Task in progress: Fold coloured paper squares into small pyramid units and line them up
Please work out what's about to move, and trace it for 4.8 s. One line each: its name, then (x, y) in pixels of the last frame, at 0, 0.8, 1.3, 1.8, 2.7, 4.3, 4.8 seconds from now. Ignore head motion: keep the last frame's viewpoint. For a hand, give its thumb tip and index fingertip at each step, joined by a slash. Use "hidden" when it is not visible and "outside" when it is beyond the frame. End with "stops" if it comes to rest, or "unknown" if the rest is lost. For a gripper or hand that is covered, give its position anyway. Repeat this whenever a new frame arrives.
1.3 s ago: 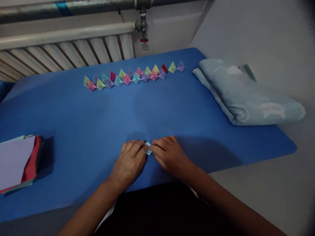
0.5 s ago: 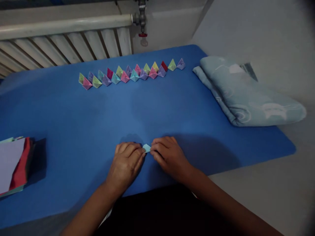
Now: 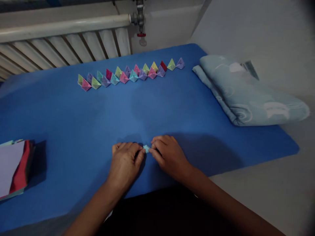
left hand: (144, 148)/(143, 152) (143, 148)/(140, 154) (143, 147)/(139, 154) (140, 153)/(144, 148) (134, 163)/(143, 150) (135, 165)/(142, 152) (143, 165)/(142, 153)

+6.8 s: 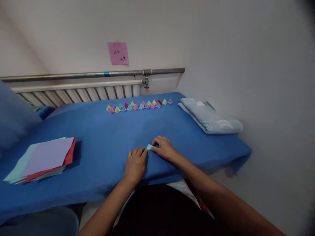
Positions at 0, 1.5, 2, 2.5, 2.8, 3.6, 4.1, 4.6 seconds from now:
light blue folded paper unit: (149, 147) (151, 150) (151, 149) (152, 149) (152, 149) (151, 146) (151, 150) (151, 155)
left hand: (142, 155)/(148, 150) (149, 149)/(150, 150) (148, 148)/(149, 149) (145, 147)/(146, 149) (143, 147)/(145, 149) (149, 147)/(147, 142) (147, 149)/(150, 144) (147, 149)/(152, 148)
right hand: (151, 147)/(152, 146) (153, 149)/(151, 149) (154, 148)/(153, 149) (158, 145)/(157, 148) (159, 145)/(158, 148) (159, 147)/(157, 150) (153, 148)/(153, 147) (152, 149)/(150, 151)

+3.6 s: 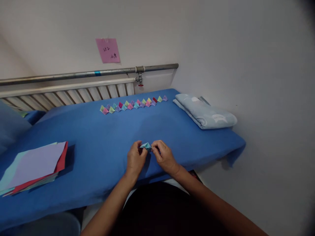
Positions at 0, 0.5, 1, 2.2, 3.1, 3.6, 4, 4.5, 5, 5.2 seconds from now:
light blue folded paper unit: (146, 146) (147, 150) (147, 155) (144, 153) (144, 152) (143, 150) (145, 153) (145, 157) stops
left hand: (144, 147)/(142, 142) (142, 149)/(145, 144) (143, 150)/(147, 148) (141, 148)/(142, 146) (141, 151)/(140, 148) (144, 150)/(141, 147) (147, 152)/(146, 150) (143, 154)/(143, 149) (144, 153)/(146, 152) (143, 152)/(145, 151)
right hand: (154, 147)/(152, 150) (148, 148)/(148, 146) (147, 149)/(146, 151) (150, 147)/(147, 146) (147, 154)/(147, 144) (148, 153)/(147, 141) (149, 151)/(147, 144) (149, 151)/(146, 146) (148, 152)/(146, 147) (146, 155)/(145, 148)

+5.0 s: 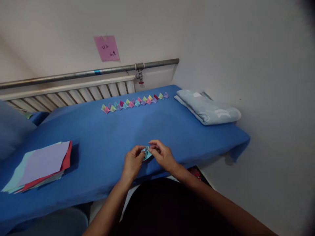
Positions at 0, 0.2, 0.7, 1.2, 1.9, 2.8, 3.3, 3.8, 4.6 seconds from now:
left hand: (146, 151)/(148, 149) (145, 149)/(147, 148) (145, 148)/(146, 148) (145, 147)/(147, 149) (143, 148)/(145, 149) (143, 150)/(143, 148) (135, 151)/(138, 149) (144, 155)/(146, 153) (141, 156)/(145, 154)
right hand: (150, 149)/(148, 144) (148, 152)/(147, 145) (150, 148)/(146, 148) (150, 147)/(146, 149) (148, 145)/(147, 147) (147, 148)/(145, 141) (154, 148)/(151, 146) (150, 154)/(147, 153) (152, 153)/(149, 152)

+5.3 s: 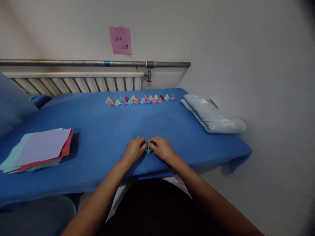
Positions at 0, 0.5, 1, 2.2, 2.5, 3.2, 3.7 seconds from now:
light blue folded paper unit: (148, 147) (148, 147) (149, 147) (149, 149) (149, 149) (150, 148) (166, 109)
left hand: (145, 143)/(147, 144) (144, 144)/(145, 146) (144, 144)/(145, 146) (138, 148)/(140, 147) (138, 145)/(140, 144) (139, 143)/(139, 144) (156, 132)/(159, 134)
right hand: (150, 143)/(149, 145) (150, 142)/(149, 145) (151, 142)/(150, 145) (164, 145)/(161, 146) (157, 140)/(151, 141) (155, 143)/(151, 146) (171, 111)/(169, 112)

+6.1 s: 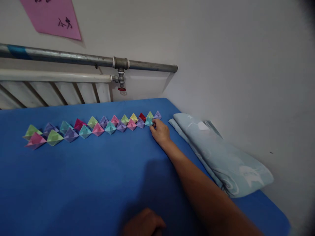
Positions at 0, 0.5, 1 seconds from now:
right hand: (152, 126)/(150, 123) (160, 127)/(158, 124) (162, 144)/(160, 142)

